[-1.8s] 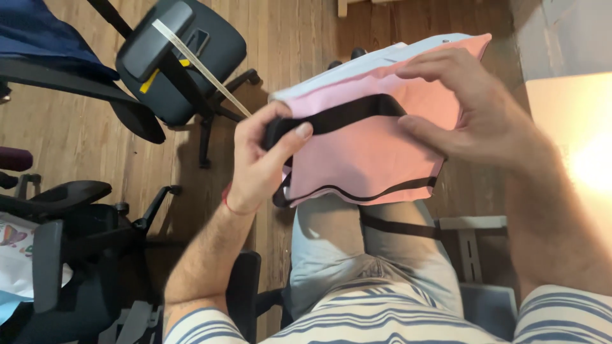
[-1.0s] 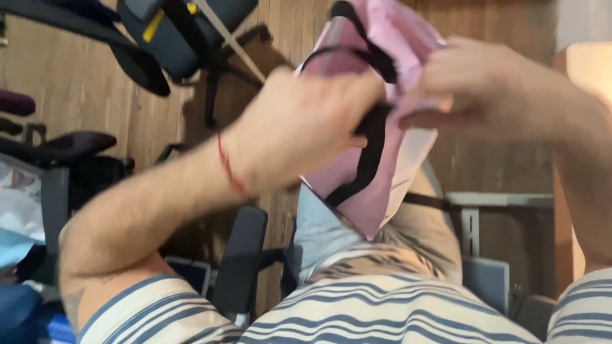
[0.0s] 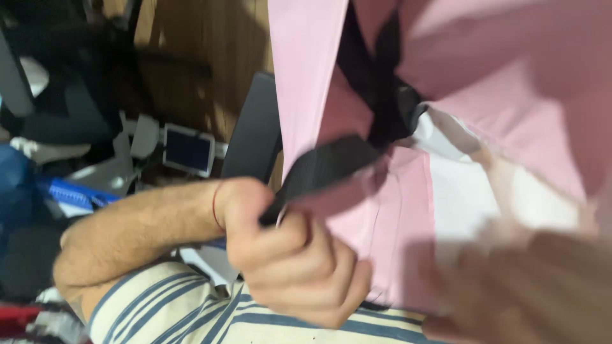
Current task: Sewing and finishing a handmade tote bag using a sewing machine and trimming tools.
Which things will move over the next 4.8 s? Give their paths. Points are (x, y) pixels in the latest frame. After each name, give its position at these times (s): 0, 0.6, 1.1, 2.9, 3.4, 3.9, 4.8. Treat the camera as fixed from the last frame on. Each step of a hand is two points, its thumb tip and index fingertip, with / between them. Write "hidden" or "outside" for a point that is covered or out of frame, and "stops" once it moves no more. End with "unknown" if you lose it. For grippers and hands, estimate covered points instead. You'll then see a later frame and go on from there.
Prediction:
pink and blue tote bag with black straps: (440, 143) (497, 82) outside outside outside outside outside
left hand: (346, 244)/(359, 245) outside (522, 194)/outside outside outside outside outside
right hand: (445, 318)/(428, 246) (597, 130)/(610, 53) outside/(610, 172) unknown

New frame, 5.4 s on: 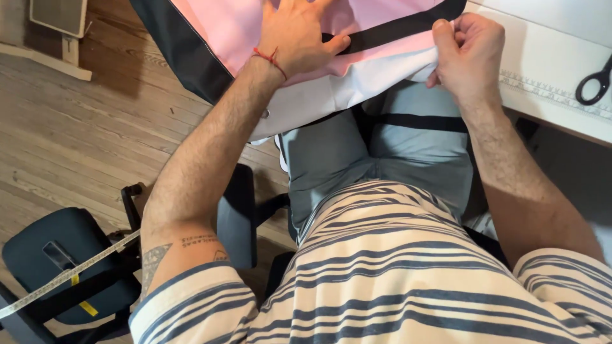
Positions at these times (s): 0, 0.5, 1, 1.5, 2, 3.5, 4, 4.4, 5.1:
pink and blue tote bag with black straps: (287, 33) (284, 42) (287, 46) (298, 53) (291, 8) outside outside outside outside
left hand: (344, 43)/outside (346, 58)/(341, 15) (343, 64)/(342, 20) (231, 85)/(226, 79) outside (340, 16)/outside (340, 11)/outside (346, 14)/outside (340, 22)/outside
right hand: (438, 21)/(437, 45) (431, 49)/(456, 47) (373, 98)/(374, 47) (378, 120)/(381, 61) (350, 46)/outside (359, 47)/(361, 2) (375, 18)/outside (379, 25)/outside (405, 19)/outside

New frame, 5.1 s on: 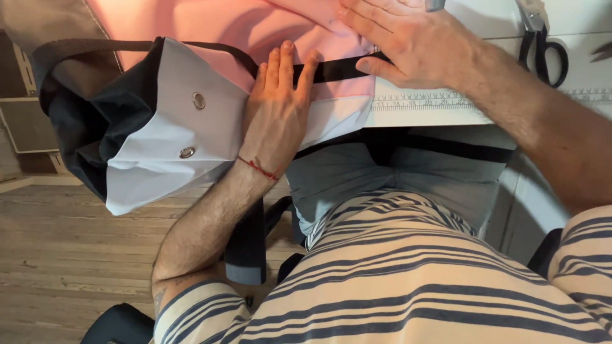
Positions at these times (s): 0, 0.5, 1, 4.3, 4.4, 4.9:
pink and blue tote bag with black straps: (196, 53) (198, 54) (195, 43) (226, 64) (225, 62) (230, 61)
left hand: (297, 88)/(308, 48) (301, 89)/(311, 44) (301, 91)/(314, 44) (330, 66)/(295, 10) (330, 66)/(297, 12) (339, 65)/(306, 14)
right hand: (361, 65)/(345, 9) (376, 47)/(359, 11) (332, 82)/outside (364, 58)/(364, 41) (351, 71)/(352, 38) (335, 100)/(338, 32)

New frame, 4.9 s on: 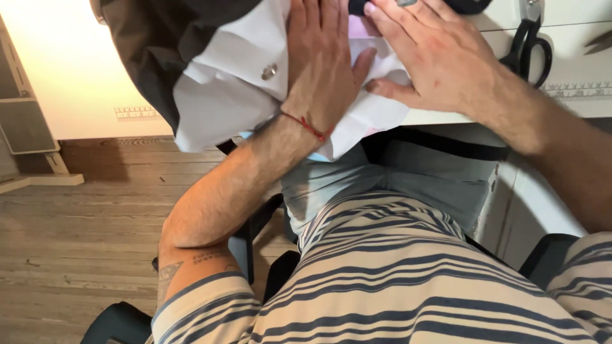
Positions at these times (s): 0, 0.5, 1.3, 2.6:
pink and blue tote bag with black straps: (253, 48) (250, 48) (288, 43) (270, 31)
left hand: (374, 46)/outside (370, 41)/(343, 13) (256, 72)/(244, 63) (293, 120)/(291, 111)

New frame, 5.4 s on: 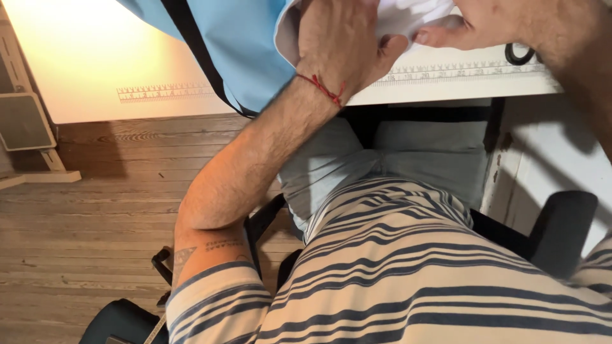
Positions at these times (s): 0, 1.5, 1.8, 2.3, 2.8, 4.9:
pink and blue tote bag with black straps: (273, 33) (271, 20) (263, 6) (254, 10) outside (321, 16)
left hand: (399, 34)/(361, 2) (397, 50)/outside (402, 50)/outside (396, 37)/outside (393, 35)/outside (430, 106)/(412, 90)

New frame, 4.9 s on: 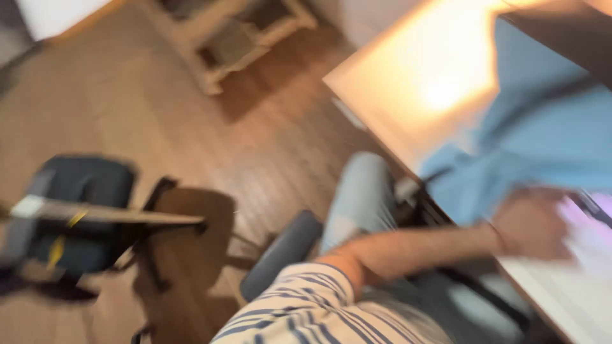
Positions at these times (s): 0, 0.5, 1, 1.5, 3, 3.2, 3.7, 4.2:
pink and blue tote bag with black straps: (531, 139) (533, 95) (525, 101) (511, 104) (502, 110) (498, 112) (503, 110) (502, 109)
left hand: (566, 253)/(554, 231) (588, 196)/outside (582, 197)/outside (583, 195)/outside (578, 194)/(611, 155) (579, 192)/(610, 153) (581, 195)/outside (584, 190)/outside

